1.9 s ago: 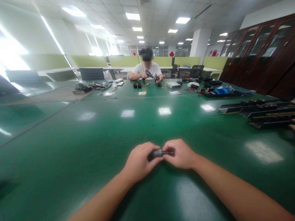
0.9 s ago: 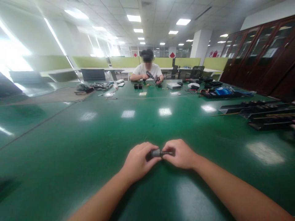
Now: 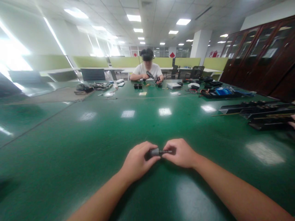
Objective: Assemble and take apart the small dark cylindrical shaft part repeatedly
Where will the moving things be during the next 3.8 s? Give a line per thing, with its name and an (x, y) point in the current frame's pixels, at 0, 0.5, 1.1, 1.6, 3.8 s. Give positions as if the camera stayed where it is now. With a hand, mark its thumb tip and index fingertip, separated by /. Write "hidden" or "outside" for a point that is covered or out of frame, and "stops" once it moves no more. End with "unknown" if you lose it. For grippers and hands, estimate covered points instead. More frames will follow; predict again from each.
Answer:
left hand: (158, 157)/(157, 150) (157, 155)/(156, 148) (155, 154)/(154, 147) (154, 153)/(153, 147) (132, 165)/(136, 152)

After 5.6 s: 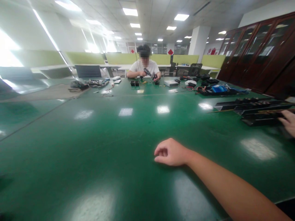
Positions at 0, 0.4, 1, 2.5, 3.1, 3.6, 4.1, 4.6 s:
dark cylindrical shaft part with gray collar: hidden hidden (161, 149) (161, 149) (159, 142) (157, 140) (155, 143) (152, 137)
right hand: (156, 161)/(156, 158) (157, 158)/(155, 155) (168, 144)/(158, 130) (164, 147)/(155, 143) (163, 146)/(155, 145) (164, 145)/(156, 141) stops

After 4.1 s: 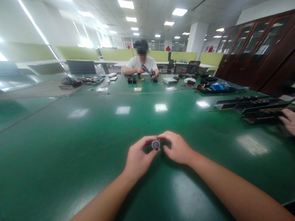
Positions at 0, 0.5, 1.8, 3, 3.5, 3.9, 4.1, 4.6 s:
dark cylindrical shaft part with gray collar: (156, 145) (153, 138) (157, 147) (158, 146) (157, 146) (156, 146) stops
right hand: (166, 147)/(157, 140) (167, 146)/(157, 140) (163, 150)/(159, 145) (162, 149)/(160, 148) (162, 149)/(160, 148) (161, 149)/(160, 147) stops

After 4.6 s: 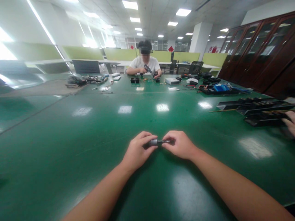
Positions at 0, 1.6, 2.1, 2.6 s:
dark cylindrical shaft part with gray collar: (157, 142) (100, 131) hidden hidden
left hand: (155, 145)/(158, 139) (109, 134)/(101, 126) unknown
right hand: (164, 145)/(163, 143) (163, 146)/(164, 145) (162, 149)/(163, 148) (160, 153)/(161, 153)

